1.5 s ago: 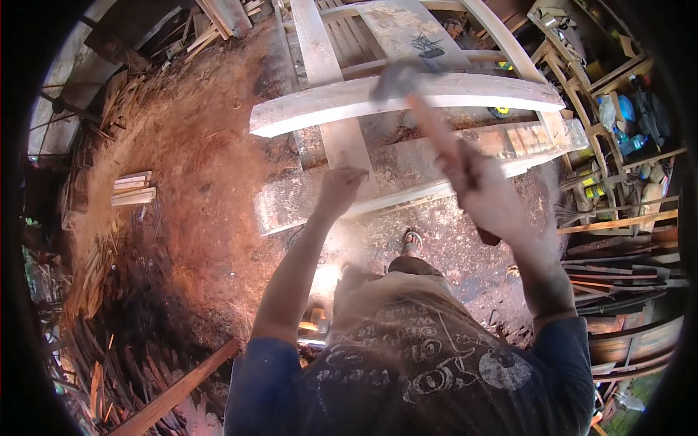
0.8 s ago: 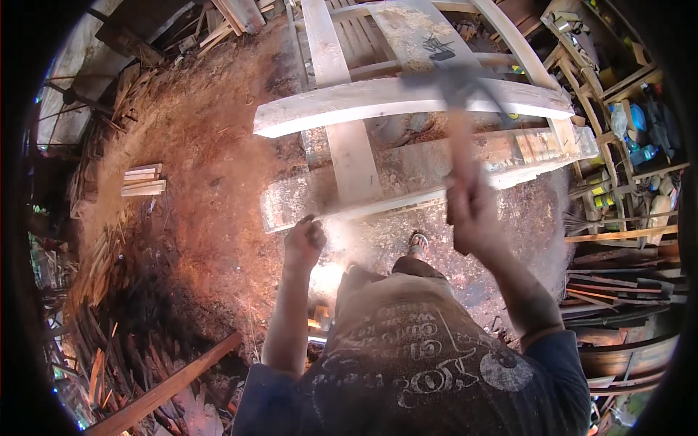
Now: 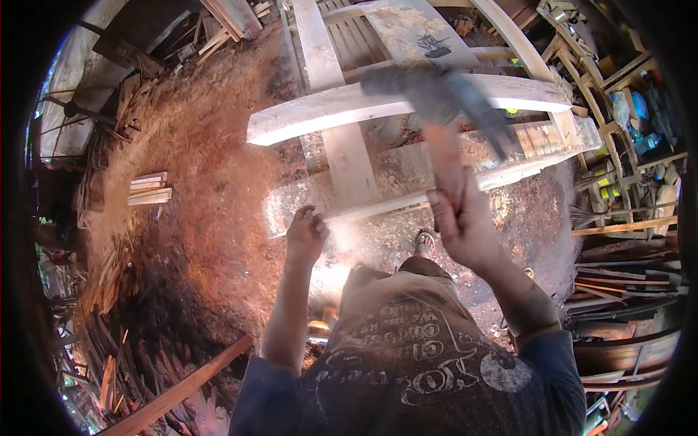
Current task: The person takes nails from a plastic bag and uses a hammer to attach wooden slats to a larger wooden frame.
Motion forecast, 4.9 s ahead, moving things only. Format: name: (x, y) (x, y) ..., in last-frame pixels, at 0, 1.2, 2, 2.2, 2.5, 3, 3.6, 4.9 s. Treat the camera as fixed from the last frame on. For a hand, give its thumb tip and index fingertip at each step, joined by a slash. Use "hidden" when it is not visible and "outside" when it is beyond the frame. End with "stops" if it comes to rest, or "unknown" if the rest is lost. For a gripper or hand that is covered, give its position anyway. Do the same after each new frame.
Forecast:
claw hammer with wooden handle: (442, 147) (430, 190) (368, 143) (371, 186) (395, 131) (367, 184) (408, 186) (447, 186)
left hand: (310, 209)/(316, 207) (346, 185)/(346, 188) (349, 189)/(350, 186) (345, 190)/(347, 184) (308, 210)/(315, 211) (306, 233)/(312, 236) (279, 182)/(285, 182) (424, 41)/(423, 38)
right hand: (432, 194)/(440, 189) (432, 206)/(437, 213) (377, 194)/(394, 190) (384, 208)/(400, 207) (379, 191)/(393, 187) (373, 212)/(389, 209) (424, 212)/(434, 211) (455, 199)/(451, 203)

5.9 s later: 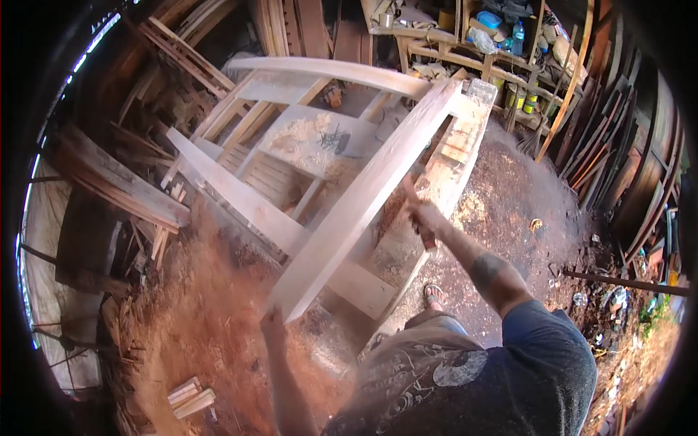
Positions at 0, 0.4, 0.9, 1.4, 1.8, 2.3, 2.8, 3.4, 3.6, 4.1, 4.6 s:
claw hammer with wooden handle: (417, 202) (464, 214) (447, 276) (446, 296) (432, 289) (409, 290) (368, 269) (373, 286) (395, 285) (456, 244) (422, 262)
shorter pale wooden plank: (376, 185) (381, 195) (382, 200) (382, 199) (383, 198) (383, 199) (390, 184) (389, 190) (388, 192) (390, 190) (387, 185)
small steel nail: hidden hidden (282, 293) (319, 277) (319, 275) (327, 276) (335, 277) (338, 276) hidden hidden hidden
left hand: (278, 304)/(282, 313) (319, 281)/(323, 295) (316, 291)/(321, 286) (330, 271)/(330, 268) (329, 272)/(326, 269) (333, 271)/(335, 268) (335, 276)/(339, 270) (335, 278)/(339, 271) (327, 269)/(331, 262) (360, 249)/(345, 235) (357, 248)/(345, 235)
right hand: (408, 205)/(408, 210) (457, 223)/(459, 227) (443, 287)/(445, 290) (443, 316)/(448, 316) (429, 314)/(436, 313) (410, 320)/(418, 314) (384, 304)/(393, 294) (389, 310)/(398, 301) (404, 313)/(415, 305) (403, 302)/(411, 286) (389, 302)/(397, 293)

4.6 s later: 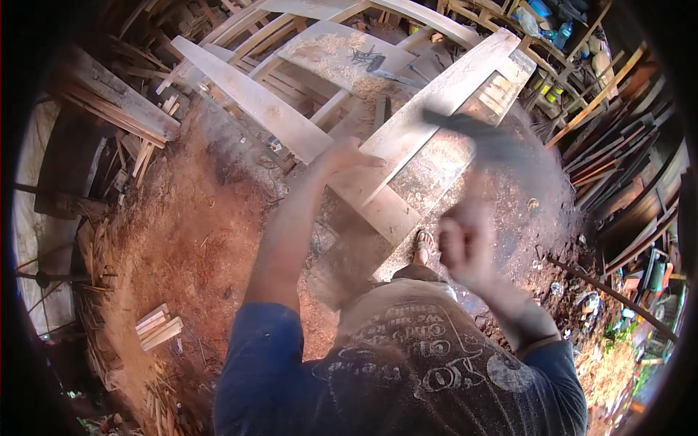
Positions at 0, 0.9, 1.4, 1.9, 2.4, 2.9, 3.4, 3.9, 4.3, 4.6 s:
claw hammer with wooden handle: (480, 180) (393, 173) (377, 166) (358, 131) (331, 134) (344, 76) (331, 147) (335, 123) (337, 144) outside
small steel nail: hidden (335, 161) (325, 172) (332, 167) (329, 167) (329, 169) (336, 165) (333, 168) (331, 173) (331, 173)
left hand: (379, 165)/(363, 152) (337, 167)/(334, 157) (333, 174)/(333, 171) (335, 170)/(334, 166) (335, 170)/(335, 167) (334, 173)/(333, 169) (338, 173)/(340, 166) (332, 177)/(334, 170) (332, 185)/(336, 190) (345, 195)/(332, 185)
right hand: (436, 218)/(444, 210) (402, 201)/(414, 194) (404, 197)/(415, 195) (399, 164)/(412, 160) (380, 158)/(393, 151) (399, 107)/(412, 105) (387, 162)/(399, 155) (390, 139)/(400, 137) (389, 160)/(400, 150) (399, 36)/(402, 37)

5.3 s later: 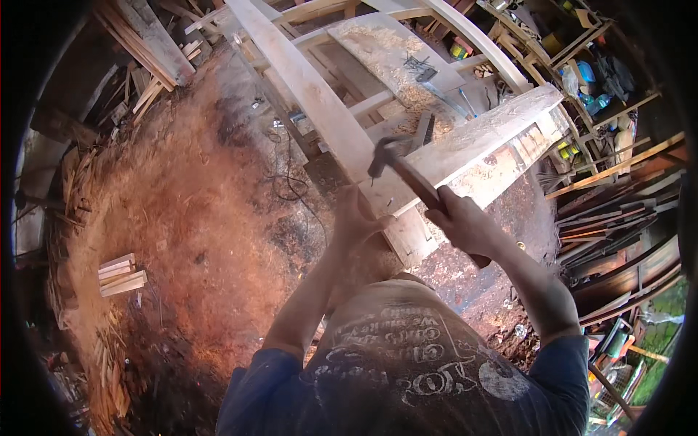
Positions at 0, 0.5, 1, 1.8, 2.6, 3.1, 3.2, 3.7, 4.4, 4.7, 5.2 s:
claw hammer with wooden handle: (418, 186) (413, 184) (495, 75) (449, 173) (436, 94) stops
shorter pale wooden plank: (469, 145) (469, 145) (469, 145) (469, 145) (477, 133) (486, 99) (485, 97) (477, 164) (540, 162) (546, 167) (531, 169)
long pale wooden plank: (323, 109) (323, 109) (323, 109) (323, 109) (323, 109) (311, 72) (312, 72) (299, 141) (311, 98) (341, 80) (361, 40)
long pale wooden plank: (482, 44) (482, 44) (482, 44) (482, 44) (482, 44) (482, 44) (482, 44) (482, 44) (482, 44) (482, 44) (521, 52)
left hand: (388, 221)/(364, 187) (383, 217)/(358, 188) (379, 220)/(359, 184) (353, 207)/(356, 203) (364, 275)/(353, 275) (370, 193)/(337, 190) (369, 193)/(334, 187) (332, 207)/(313, 205) (462, 184)/(449, 158) (497, 194)/(495, 170) (494, 207)/(496, 184)
right hand: (441, 197)/(447, 193) (432, 199)/(442, 197) (499, 115)/(494, 115) (469, 186)/(467, 186) (476, 130)/(478, 128) (513, 98)/(514, 95) (519, 103)/(520, 99) (515, 160)/(512, 136) (488, 185)/(484, 163) (508, 97)/(510, 86) (505, 100)/(510, 75)

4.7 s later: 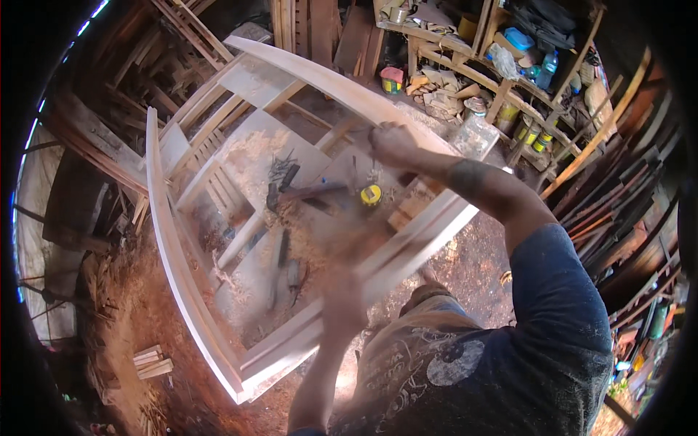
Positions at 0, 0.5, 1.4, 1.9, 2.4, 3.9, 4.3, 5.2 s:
claw hammer with wooden handle: (303, 194) (303, 194) (303, 194) (303, 194) (303, 194) (298, 195) (344, 149) (505, 142)
shorter pale wooden plank: (387, 270) (394, 287) (377, 282) (383, 289) (396, 271) (384, 275) (388, 263) (392, 268)
long pale wooden plank: (172, 262) (174, 225) (175, 223) (175, 230) (171, 213) (172, 228) stops
long pale wooden plank: (354, 96) (381, 86) (421, 64) (422, 75) (407, 77) (432, 101) stops
left hand: (362, 299)/(353, 274) (354, 316)/(353, 292) (339, 311)/(327, 289) (336, 314)/(331, 291) (349, 301)/(341, 276) (366, 282)/(352, 270) (372, 274)/(357, 257) (469, 168)/(479, 147)
right hand: (375, 161)/(380, 141) (402, 149)/(404, 112) (465, 117)/(457, 107) (491, 146)/(480, 126) (410, 103)/(410, 97) (318, 192)/(321, 190) (385, 159)/(376, 152) (504, 145)/(505, 156)

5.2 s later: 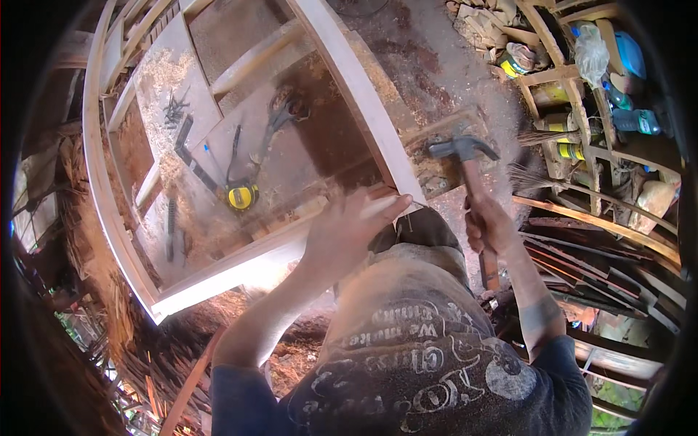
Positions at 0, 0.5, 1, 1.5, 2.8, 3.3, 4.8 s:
claw hammer with wooden handle: (476, 194) (455, 201) (462, 199) (461, 196) (504, 187) (476, 206) (565, 161)
left hand: (366, 226)/(406, 200) (371, 224)/(413, 204) (389, 236)/(406, 208) (377, 227)/(409, 203) (375, 226)/(402, 201) (367, 224)/(391, 204) (349, 238)/(335, 207)
right hand: (472, 196)/(462, 209) (455, 206)/(452, 220) (468, 200)/(462, 210) (459, 207)/(461, 219) (507, 193)/(499, 202) (506, 209)/(497, 218) (566, 157)/(558, 166)

